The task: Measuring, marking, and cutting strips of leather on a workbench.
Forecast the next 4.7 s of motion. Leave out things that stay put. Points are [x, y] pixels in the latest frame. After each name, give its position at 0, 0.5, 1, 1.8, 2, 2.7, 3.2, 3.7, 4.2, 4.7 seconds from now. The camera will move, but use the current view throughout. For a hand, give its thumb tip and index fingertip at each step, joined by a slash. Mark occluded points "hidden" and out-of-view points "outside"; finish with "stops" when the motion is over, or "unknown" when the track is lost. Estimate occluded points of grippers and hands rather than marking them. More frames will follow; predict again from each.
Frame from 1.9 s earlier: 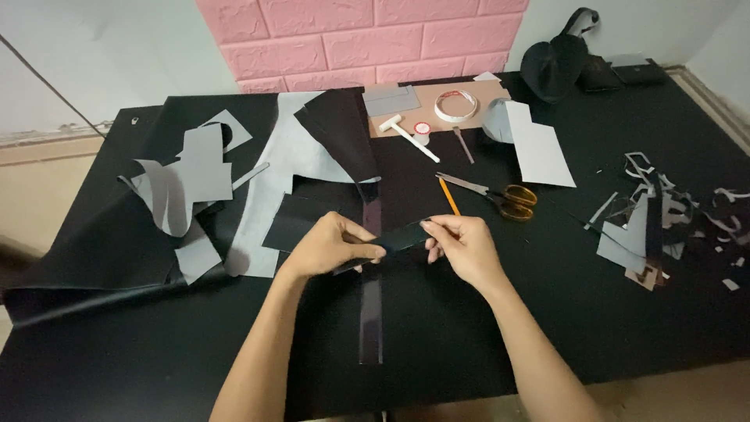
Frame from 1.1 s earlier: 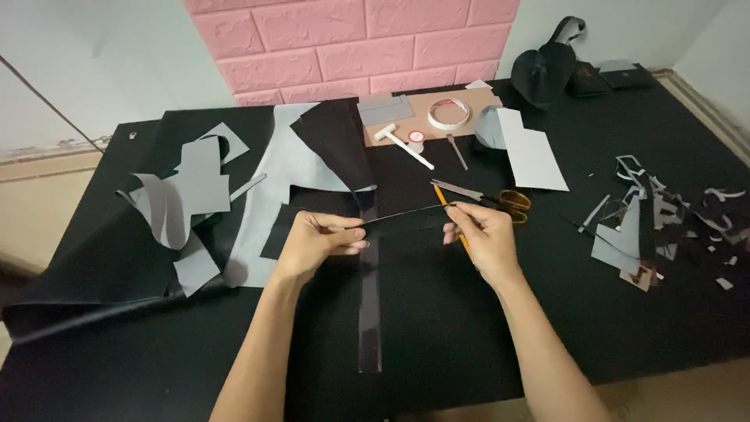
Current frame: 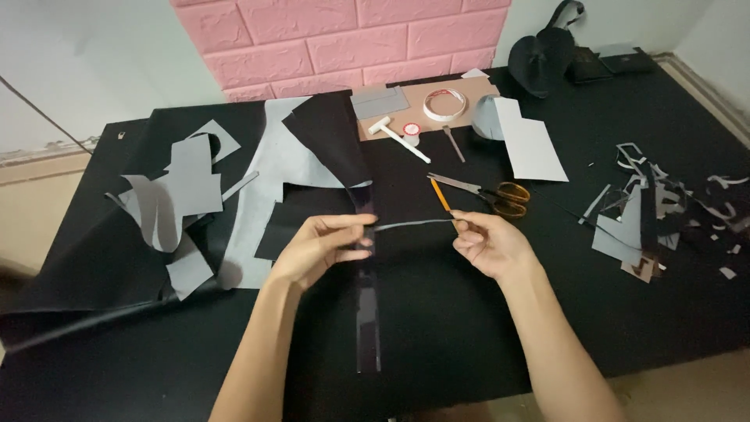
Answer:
black leather strip: [410, 224] [406, 221] [397, 221] [397, 221] [388, 213] [378, 229] [382, 280] [384, 248] [381, 234] [377, 220]
orange-handled scissors: [483, 191] [483, 191] [483, 191] [483, 191] [483, 191] [483, 191] [483, 191] [485, 193] [492, 199] [415, 205]
left hand: [366, 238]/[372, 215] [369, 211]/[369, 216] [360, 210]/[360, 217] [361, 208]/[354, 196] [370, 215]/[361, 192] [361, 220]/[385, 194] [398, 259]/[400, 250] [384, 230]/[383, 225] [369, 223]/[372, 218] [357, 212]/[355, 210]
right hand: [456, 216]/[445, 209] [450, 217]/[445, 206] [437, 218]/[432, 215] [430, 219]/[436, 217] [429, 214]/[434, 208] [423, 228]/[423, 215] [442, 225]/[435, 208] [505, 220]/[492, 190] [508, 226]/[508, 199] [428, 234]/[442, 187]

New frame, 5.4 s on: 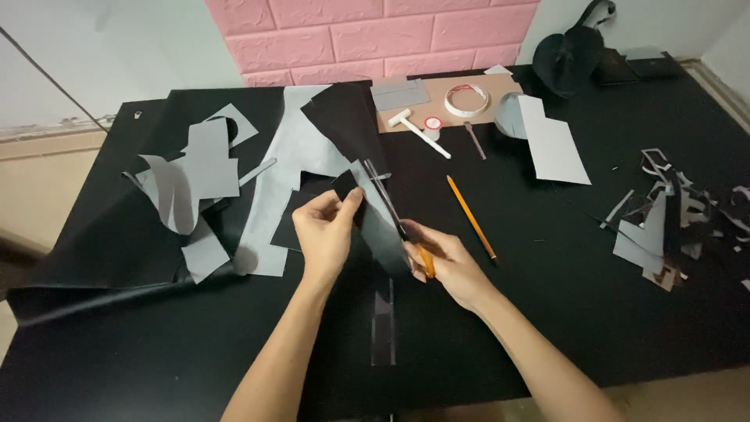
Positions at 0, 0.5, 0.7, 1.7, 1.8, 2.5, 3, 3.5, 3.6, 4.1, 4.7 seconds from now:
black leather strip: [379, 223] [376, 221] [379, 224] [377, 227] [378, 227] [382, 232] [383, 233] [387, 240] [388, 241] [393, 246] [422, 259]
orange-handled scissors: [401, 229] [407, 241] [408, 241] [403, 241] [405, 243] [404, 240] [402, 238] [405, 228] [405, 229] [551, 190] [484, 202]
left hand: [357, 196]/[357, 201] [352, 193]/[351, 194] [357, 196]/[356, 195] [357, 196]/[357, 212] [359, 197]/[357, 214] [367, 205]/[367, 211] [368, 204]/[369, 211] [377, 211]/[378, 211] [378, 212]/[379, 211] [388, 219]/[387, 215] [436, 242]/[431, 239]
right hand: [404, 250]/[397, 225] [408, 258]/[392, 229] [407, 257]/[393, 226] [408, 251]/[394, 230] [407, 258]/[391, 242] [405, 252]/[397, 226] [407, 254]/[396, 229] [408, 251]/[398, 229] [408, 249]/[403, 223] [540, 196]/[530, 191] [442, 219]/[469, 197]

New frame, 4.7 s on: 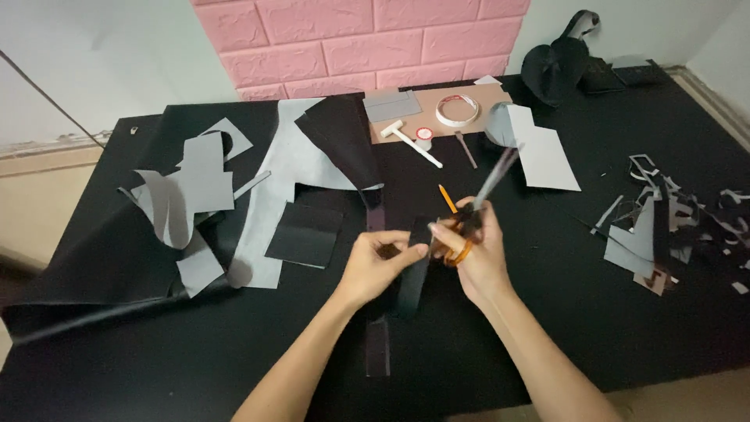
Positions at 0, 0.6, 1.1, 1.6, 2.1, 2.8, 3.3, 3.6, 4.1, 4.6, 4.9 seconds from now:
black leather strip: [414, 267] [424, 214] [422, 218] [420, 215] [417, 214] [415, 221] [416, 220] [414, 227] [413, 243] [420, 230] [419, 235]
orange-handled scissors: [472, 210] [518, 216] [517, 211] [516, 210] [522, 210] [512, 209] [511, 210] [509, 212] [493, 220] stops
left hand: [427, 251]/[423, 247] [391, 222]/[388, 215] [384, 217]/[384, 210] [378, 219]/[378, 206] [378, 216]/[379, 205] [376, 210]/[382, 209] [375, 214]/[377, 205] [383, 217]/[376, 189] [416, 262]/[418, 228] [398, 244]/[415, 238] [426, 258]/[425, 231]
right hand: [432, 227]/[458, 205] [469, 212]/[501, 204] [468, 213]/[492, 202] [465, 217]/[488, 204] [468, 212]/[491, 204] [457, 215]/[479, 201] [459, 217]/[478, 198] [457, 220]/[474, 202] [437, 239]/[450, 221] [459, 215]/[449, 212] [442, 229]/[454, 213]

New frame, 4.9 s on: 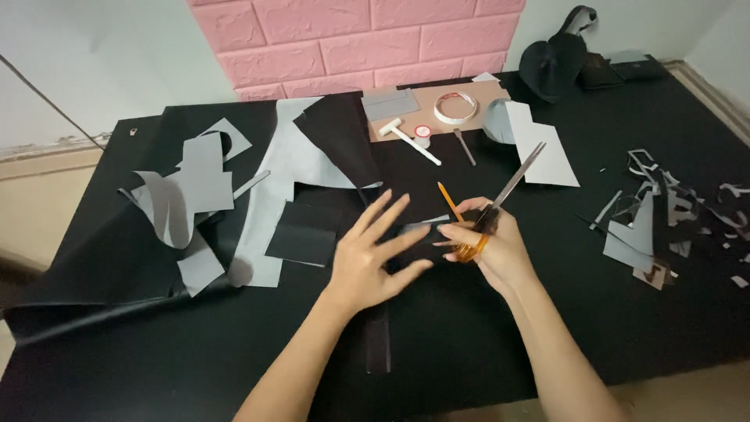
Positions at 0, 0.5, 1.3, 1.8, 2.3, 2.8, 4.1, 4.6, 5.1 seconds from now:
black leather strip: [420, 232] [403, 258] [406, 246] [415, 221] [416, 216] [417, 220] [416, 235] [405, 246] [374, 252]
orange-handled scissors: [491, 211] [482, 213] [501, 207] [510, 206] [521, 205] [530, 207] [506, 209] [472, 220] [482, 206]
left hand: [426, 254]/[425, 227] [403, 252]/[412, 250] [396, 264]/[395, 244] [371, 230]/[367, 218] [374, 223]/[368, 212] [374, 227]/[369, 214] [392, 250]/[395, 218] [418, 260]/[418, 234] [399, 238]/[398, 224]
right hand: [442, 225]/[453, 210] [434, 233]/[446, 218] [448, 221]/[462, 206] [461, 209]/[478, 204] [469, 203]/[489, 201] [472, 204]/[496, 202] [450, 219]/[479, 218] [424, 240]/[451, 236] [441, 219]/[469, 198]

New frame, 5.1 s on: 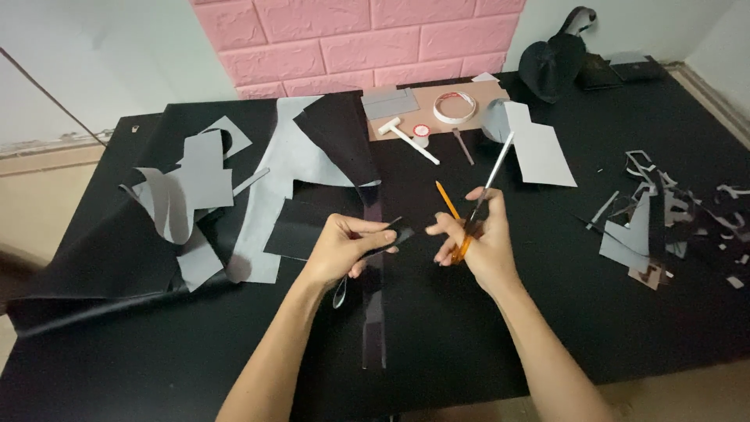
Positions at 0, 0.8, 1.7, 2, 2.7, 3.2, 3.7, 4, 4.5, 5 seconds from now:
black leather strip: [370, 250] [359, 216] [368, 200] [404, 236] [405, 245] [402, 249] [384, 269] [398, 253] [406, 250] [387, 270]
orange-handled scissors: [478, 205] [422, 239] [409, 241] [452, 218] [455, 214] [462, 211] [453, 216] [465, 209] [478, 208] [455, 218]
left hand: [395, 236]/[394, 223] [355, 212]/[366, 198] [361, 217]/[378, 201] [397, 236]/[412, 228] [403, 251]/[409, 245] [396, 256]/[406, 243] [407, 258]/[415, 246] [405, 250]/[407, 247] [412, 255]/[420, 244] [413, 234]/[414, 229]
right hand: [437, 218]/[465, 197] [402, 259]/[402, 230] [392, 254]/[388, 241] [418, 231]/[425, 216] [421, 241]/[431, 221] [424, 237]/[437, 218] [419, 242]/[428, 221] [428, 234]/[439, 216] [433, 225]/[451, 209] [414, 242]/[429, 219]

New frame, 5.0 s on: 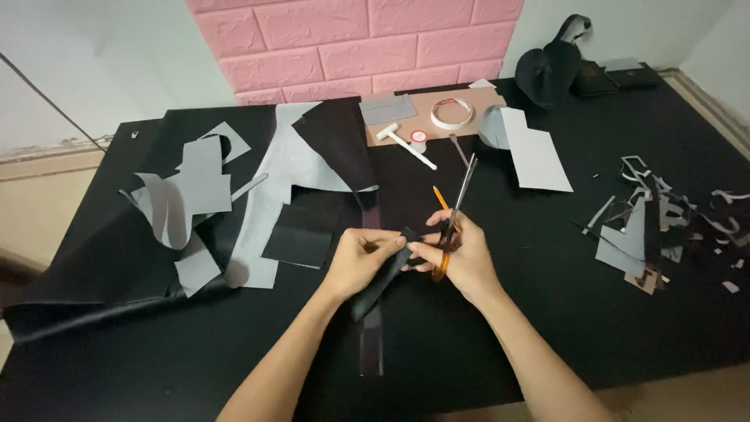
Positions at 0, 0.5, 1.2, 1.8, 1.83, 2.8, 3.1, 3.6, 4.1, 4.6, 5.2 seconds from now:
black leather strip: [384, 274] [360, 261] [348, 264] stops
orange-handled scissors: [452, 223] [422, 242] [413, 252] [411, 254] [411, 254] [410, 256] [411, 257] [419, 262] [412, 259] stops
left hand: [410, 239]/[412, 233] [382, 224]/[383, 219] [373, 232]/[375, 220] [369, 229]/[372, 218] [369, 230]/[372, 219] [371, 231]/[372, 222] [372, 232]/[374, 223] [376, 236]/[380, 227] stops
right hand: [412, 246]/[426, 223] [396, 262]/[412, 239] [396, 277]/[402, 259] [396, 277]/[400, 262] [397, 277]/[401, 261] [394, 277]/[406, 268] [392, 278]/[406, 274] [397, 276]/[413, 276] stops

